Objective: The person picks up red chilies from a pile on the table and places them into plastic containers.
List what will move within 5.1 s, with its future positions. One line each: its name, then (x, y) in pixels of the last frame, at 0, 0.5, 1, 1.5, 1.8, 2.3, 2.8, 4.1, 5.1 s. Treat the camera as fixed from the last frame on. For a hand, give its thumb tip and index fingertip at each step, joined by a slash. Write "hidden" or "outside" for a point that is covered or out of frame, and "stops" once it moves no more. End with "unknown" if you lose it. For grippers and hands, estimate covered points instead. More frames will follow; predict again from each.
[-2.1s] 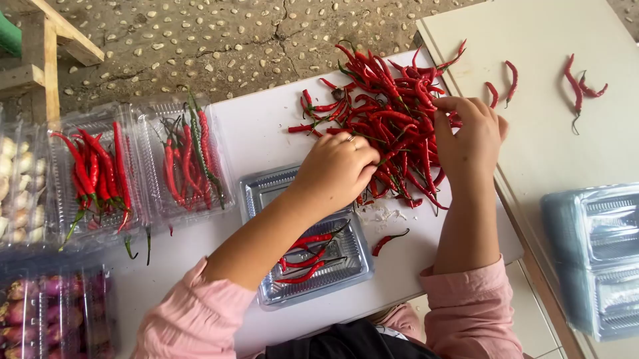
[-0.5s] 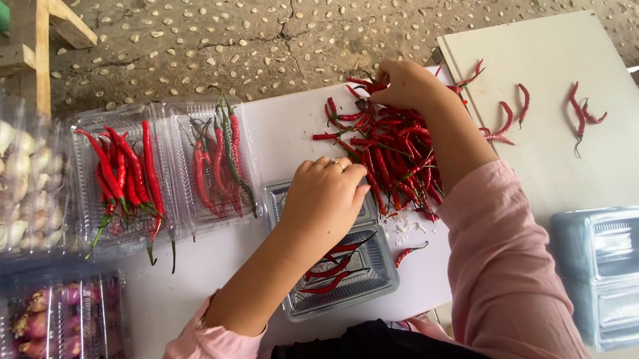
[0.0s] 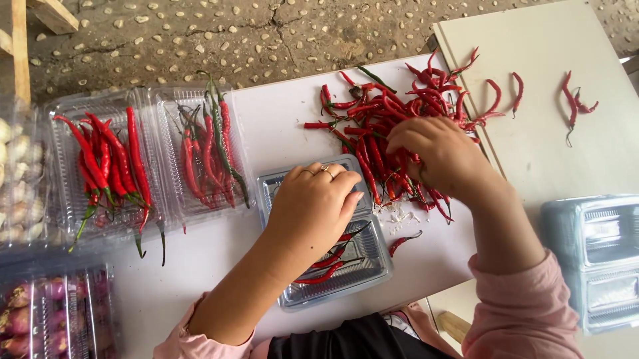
curved red chili: hidden hidden hidden (424, 157) (416, 126) (360, 212) (316, 248) (328, 242) (328, 242)
long straight red chili: hidden hidden hidden hidden (404, 165) (404, 165) (404, 165) (406, 164) (338, 226)
left hand: (355, 195)/(355, 180) (355, 204)/(356, 190) (362, 199)/(366, 189) (360, 199)/(364, 188) (360, 183)/(372, 167) (325, 234)/(330, 223) (301, 273)/(302, 261) (320, 241)/(322, 237) (307, 232)/(310, 228)
right hand: (409, 162)/(391, 144) (398, 210)/(380, 188) (430, 147)/(423, 135) (432, 159)/(424, 145) (417, 148)/(422, 132) (380, 228)/(370, 212) (321, 270)/(318, 258) (428, 169)/(430, 157) (356, 223)/(356, 215)

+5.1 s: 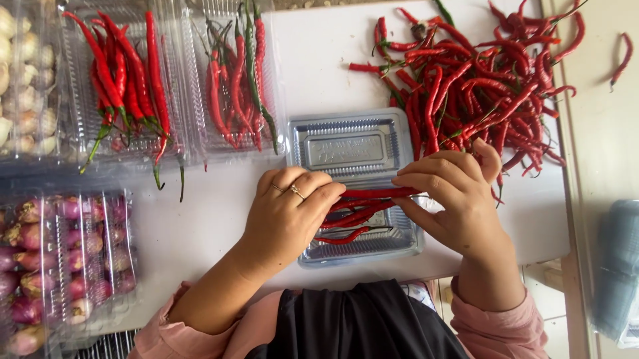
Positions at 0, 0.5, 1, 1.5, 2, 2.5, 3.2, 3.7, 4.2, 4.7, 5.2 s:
long straight red chili: (377, 192) (357, 212) (356, 212) (382, 207) hidden hidden hidden (361, 210) stops
long wrinkled red chili: hidden hidden hidden hidden hidden (469, 158) (470, 157) (366, 239) (344, 242) (354, 238) (346, 226)
left hand: (337, 192)/(341, 188) (318, 233)/(320, 229) (323, 227)/(315, 233) (359, 227)/(350, 227) (394, 194)/(391, 194) (387, 193)/(384, 192) (385, 191)/(384, 190) (329, 219)/(327, 215) (327, 229)/(327, 220) (340, 233)/(331, 227) (317, 222)/(317, 222)
right hand: (395, 191)/(397, 181) (388, 227)/(388, 221) (388, 215)/(386, 219) (413, 205)/(414, 205) (485, 149)/(492, 140) (458, 148)/(460, 143) (540, 158)/(545, 151) (422, 229)/(426, 233) (389, 232)/(385, 235) (380, 233)/(380, 237) (372, 234)/(371, 232)

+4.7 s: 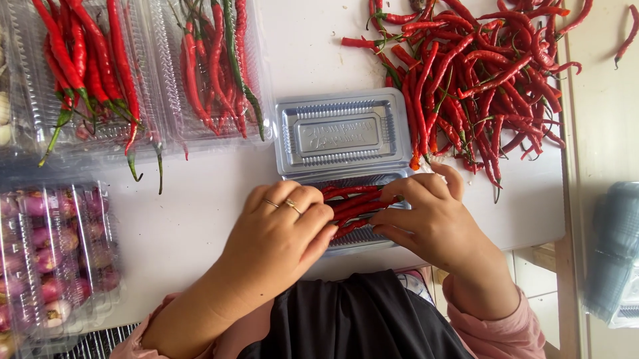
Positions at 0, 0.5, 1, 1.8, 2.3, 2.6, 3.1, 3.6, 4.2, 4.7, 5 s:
long wrinkled red chili: (349, 227) (339, 217) (345, 211) (363, 215) stops
slender red chili: hidden hidden hidden hidden hidden (504, 131) (511, 139) (359, 231) (359, 220) stops
left hand: (334, 223)/(325, 218) (309, 213)/(309, 213) (318, 218)/(317, 212) (331, 220)/(325, 224) (395, 197)/(386, 206) (419, 182)/(410, 194) (409, 184)/(404, 187) (346, 204)/(348, 200) (338, 227)/(339, 217) (309, 212)/(309, 206) (290, 207)/(290, 192)
right hand: (376, 222)/(376, 225) (368, 223)/(366, 220) (379, 219)/(375, 221) (467, 152)/(477, 150) (519, 143)/(521, 134) (490, 128)/(506, 115) (567, 157)/(571, 147) (404, 215)/(388, 222) (406, 203)/(393, 213) (409, 213)/(386, 220) (439, 186)/(425, 189)

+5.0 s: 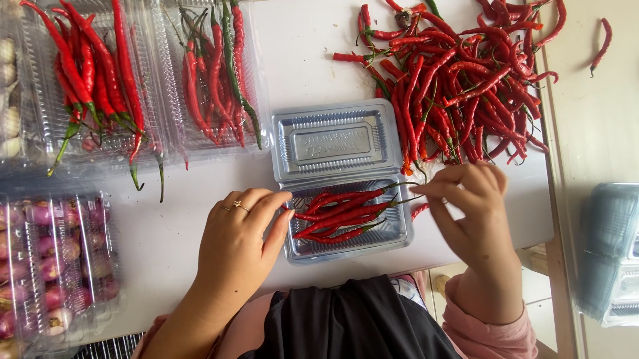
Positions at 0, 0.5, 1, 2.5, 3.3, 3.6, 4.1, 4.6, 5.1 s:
clear plastic clamshell container: (341, 182) (341, 182) (347, 194) (348, 196) (349, 198) (352, 200) (352, 203) (355, 213) (354, 235)
long straight red chili: (344, 206) (344, 206) (345, 223) (350, 223) (348, 226) (349, 225) (351, 228) (345, 229) hidden
long wrinkled red chili: (344, 217) (344, 217) (350, 234) (357, 234) (354, 235) (352, 236) (355, 240) (346, 240) hidden
slender red chili: (349, 223) (349, 223) (355, 236) (356, 238) (357, 239) (357, 239) (358, 240) (356, 241) hidden
left hand: (288, 211)/(288, 197) (277, 209)/(272, 181) (286, 218)/(281, 190) (290, 222)/(283, 183) (288, 229)/(283, 185) (290, 229)/(278, 181) (290, 228)/(281, 185) (289, 225)/(287, 190) (290, 224)/(292, 207)
right hand: (429, 189)/(416, 192) (433, 180)/(409, 173) (431, 193)/(414, 189) (420, 191)/(412, 166) (407, 174)/(408, 172) (418, 178)/(421, 179) (412, 189)/(429, 172) (413, 186)/(412, 171) (443, 253)/(408, 196)

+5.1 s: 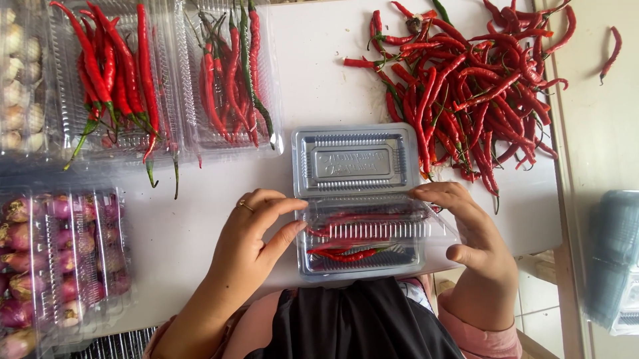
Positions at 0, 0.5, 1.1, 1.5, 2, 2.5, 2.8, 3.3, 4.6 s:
left hand: (301, 222)/(303, 205) (310, 237)/(308, 230) (314, 264)/(299, 223) (312, 263)/(309, 251) (313, 265)/(307, 248) (308, 274)/(305, 255) (304, 280)/(307, 256) (341, 270)/(321, 183) (301, 229)/(300, 182)
right hand: (454, 254)/(418, 197) (451, 253)/(434, 233) (445, 254)/(431, 233) (442, 255)/(428, 234) (442, 256)/(429, 236) (462, 258)/(421, 233) (388, 237)/(387, 185) (376, 258)/(373, 195) (397, 233)/(394, 203)

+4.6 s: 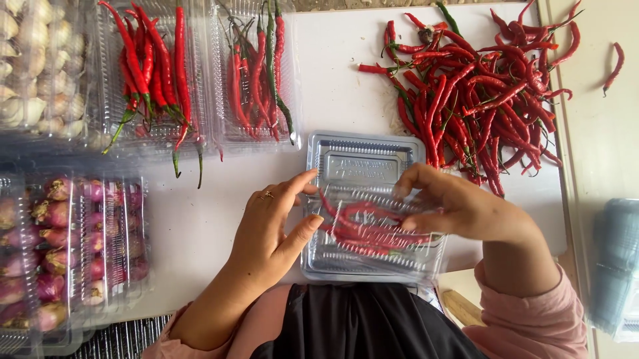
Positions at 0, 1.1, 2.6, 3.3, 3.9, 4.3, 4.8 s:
clear plastic clamshell container: (377, 231) (289, 116) (259, 75) stops
long red chili with dark stem: hidden hidden hidden (444, 144) (442, 137) (467, 159) (352, 228)
left hand: (318, 218)/(316, 175) (300, 209)/(245, 155) (245, 151)/(220, 137) (398, 169)/(400, 158) (384, 170)/(388, 159) (367, 186)/(367, 181) (342, 196)/(343, 191)
right hand: (405, 228)/(403, 200) (341, 114)/(326, 61) (304, 63)/(307, 13) (452, 127)/(456, 114) (428, 133)/(443, 131) (476, 167)/(472, 162) (378, 234)/(374, 232)

